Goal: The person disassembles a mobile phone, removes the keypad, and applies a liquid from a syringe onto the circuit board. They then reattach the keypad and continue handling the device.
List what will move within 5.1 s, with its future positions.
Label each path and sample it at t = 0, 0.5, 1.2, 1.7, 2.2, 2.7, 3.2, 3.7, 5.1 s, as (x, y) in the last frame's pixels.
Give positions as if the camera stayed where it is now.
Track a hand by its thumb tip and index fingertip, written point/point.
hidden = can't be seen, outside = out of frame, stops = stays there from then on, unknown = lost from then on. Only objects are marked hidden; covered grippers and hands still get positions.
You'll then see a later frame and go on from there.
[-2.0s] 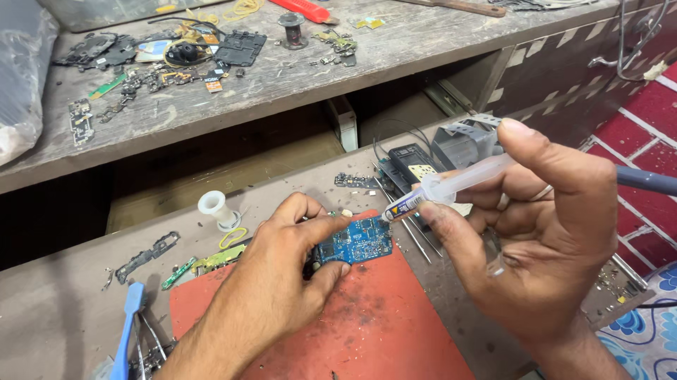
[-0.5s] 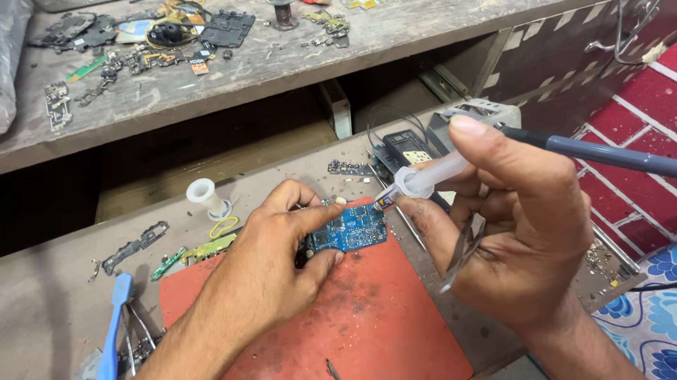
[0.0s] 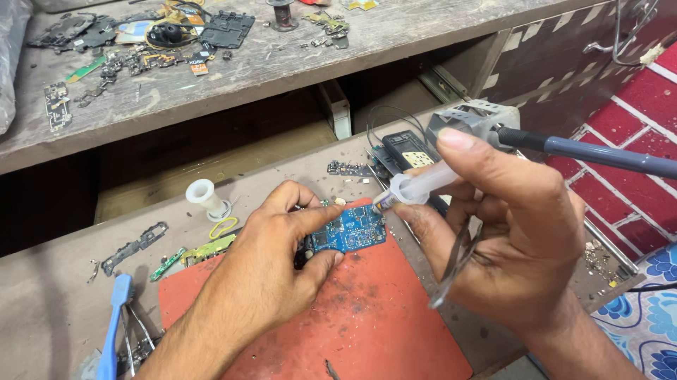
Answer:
clear plastic syringe with label: (410, 189) (428, 186) (460, 195) (459, 200) (459, 202) (464, 201) (464, 203) (464, 206) (454, 198)
metal tweezers: (456, 262) (483, 255) (531, 251) (528, 255) (529, 258) (538, 257) (543, 257) (537, 265) (529, 255)
right hand: (403, 205)/(467, 141) (429, 197)/(509, 130) (467, 206)/(553, 136) (463, 207)/(547, 138) (465, 212)/(552, 145) (470, 213)/(561, 151) (469, 214)/(561, 149) (469, 216)/(557, 153) (459, 207)/(547, 137)

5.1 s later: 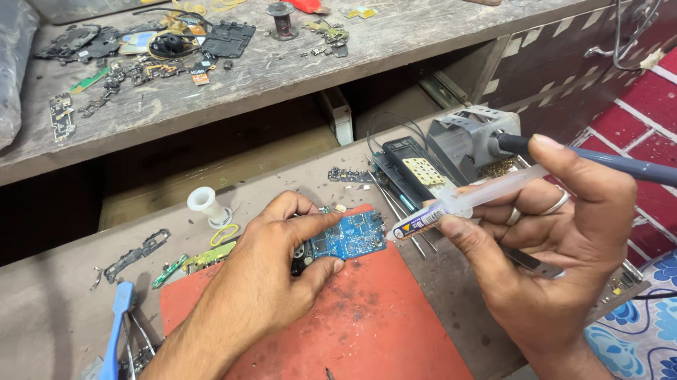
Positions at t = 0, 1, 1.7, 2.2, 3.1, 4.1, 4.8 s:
clear plastic syringe with label: (453, 204) (455, 200) (425, 217) (396, 235) (373, 256) (404, 231) (449, 187)
metal tweezers: (529, 261) (537, 249) (490, 291) (449, 318) (437, 342) (469, 313) (511, 248)
right hand: (458, 213)/(545, 143) (462, 209)/(544, 143) (440, 222)/(511, 170) (393, 247)/(431, 206) (369, 291)/(383, 244) (405, 236)/(440, 186) (453, 198)/(536, 121)

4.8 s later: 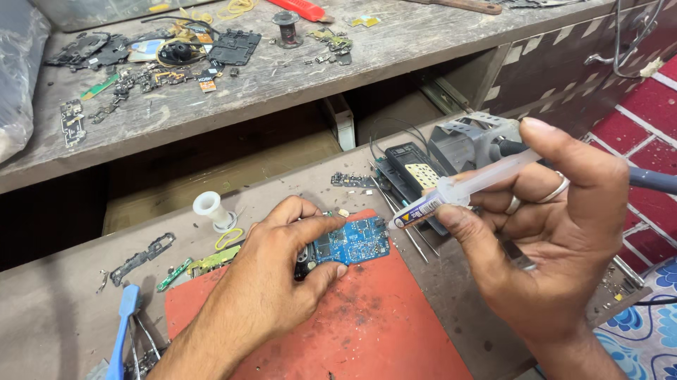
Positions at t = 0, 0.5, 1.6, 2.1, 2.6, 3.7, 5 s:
clear plastic syringe with label: (452, 192) (432, 194) (392, 207) (394, 207) (382, 207) (390, 200) (367, 212)
metal tweezers: (513, 252) (492, 252) (447, 270) (448, 270) (421, 276) (419, 246) (404, 258)
left hand: (340, 271)/(344, 219) (340, 273)/(344, 219) (340, 271)/(337, 203) (337, 273)/(334, 207) (338, 272)/(338, 210) stops
right hand: (456, 202)/(537, 129) (437, 205)/(512, 128) (395, 219)/(456, 159) (399, 218)/(460, 162) (378, 225)/(435, 145) (379, 212)/(445, 153) (358, 228)/(423, 169)

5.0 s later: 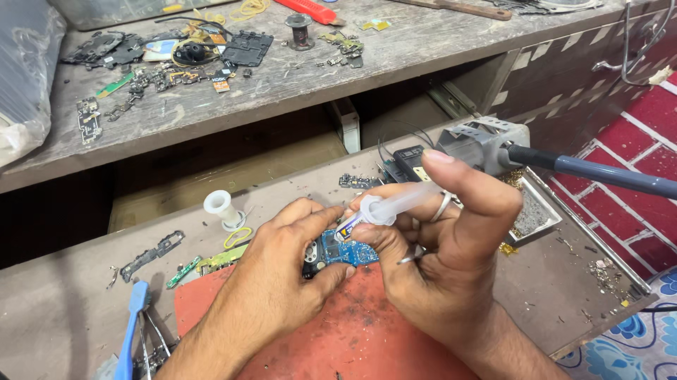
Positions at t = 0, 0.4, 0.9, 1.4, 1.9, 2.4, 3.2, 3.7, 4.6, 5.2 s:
clear plastic syringe with label: (378, 210) (373, 210) (370, 213) (368, 212) (373, 219) (386, 216) (388, 204) (393, 210) (381, 206) (391, 204)
metal tweezers: (413, 255) (407, 255) (406, 257) (406, 258) (410, 268) (424, 264) (426, 246) (431, 253) (419, 231) (430, 232)
right hand: (367, 227)/(434, 169) (360, 223)/(429, 169) (359, 225)/(426, 175) (361, 226)/(421, 180) (366, 233)/(427, 188) (374, 226)/(442, 172) (383, 217)/(449, 173) (388, 220)/(454, 172) (374, 216)/(439, 172) (389, 217)/(458, 177)

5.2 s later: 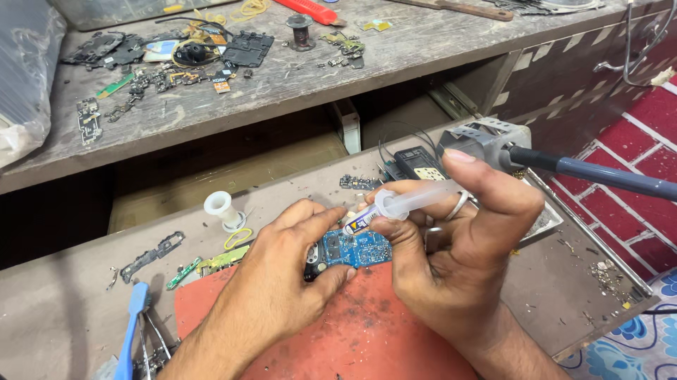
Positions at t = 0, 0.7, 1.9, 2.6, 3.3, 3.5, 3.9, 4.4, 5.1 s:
clear plastic syringe with label: (391, 205) (406, 206) (386, 229) (388, 230) (381, 217) (375, 220) (377, 223) (378, 228) (393, 223)
metal tweezers: (431, 232) (450, 233) (437, 272) (438, 277) (430, 253) (425, 258) (429, 264) (432, 269) (446, 264)
left hand: (346, 273)/(347, 214) (328, 273)/(338, 214) (317, 275)/(337, 212) stops
right hand: (390, 217)/(459, 177) (400, 216)/(475, 163) (384, 239)/(456, 200) (384, 240)/(455, 204) (377, 227)/(444, 181) (372, 230)/(433, 186) (372, 230)/(435, 194) (375, 239)/(442, 205) (393, 228)/(458, 193)

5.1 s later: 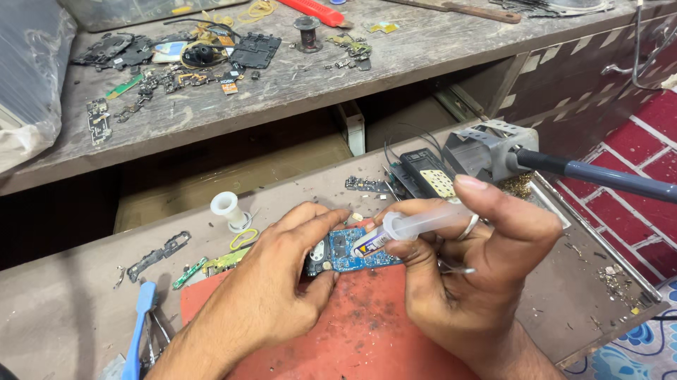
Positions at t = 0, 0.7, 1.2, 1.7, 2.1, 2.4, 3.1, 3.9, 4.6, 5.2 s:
clear plastic syringe with label: (401, 226) (400, 217) (398, 222) (377, 216) (389, 214) (413, 208) (487, 142) (361, 179) (358, 173) (358, 173)
phone body with blue circuit board: (351, 250) (352, 252) (351, 252) (353, 253) (352, 254) (355, 252) (349, 241) (324, 236) (360, 227) (366, 225)
metal tweezers: (454, 268) (455, 256) (452, 263) (434, 257) (441, 253) (468, 248) (565, 182) (374, 172) (391, 243) (391, 242)
left hand: (324, 280)/(348, 213) (324, 278)/(349, 213) (324, 279)/(347, 213) (323, 278)/(350, 216) (325, 279)/(348, 213) (324, 281)/(347, 214) (321, 266)/(339, 202) (304, 259)/(313, 205) (338, 260)/(343, 181) (340, 247)/(341, 215)
right hand: (400, 230)/(468, 197) (399, 228)/(468, 189) (396, 227)/(466, 189) (380, 223)/(438, 181) (397, 223)/(453, 179) (425, 218)/(495, 169) (476, 152)/(584, 77) (369, 189)/(379, 154) (357, 263)/(358, 207) (368, 258)/(379, 207)

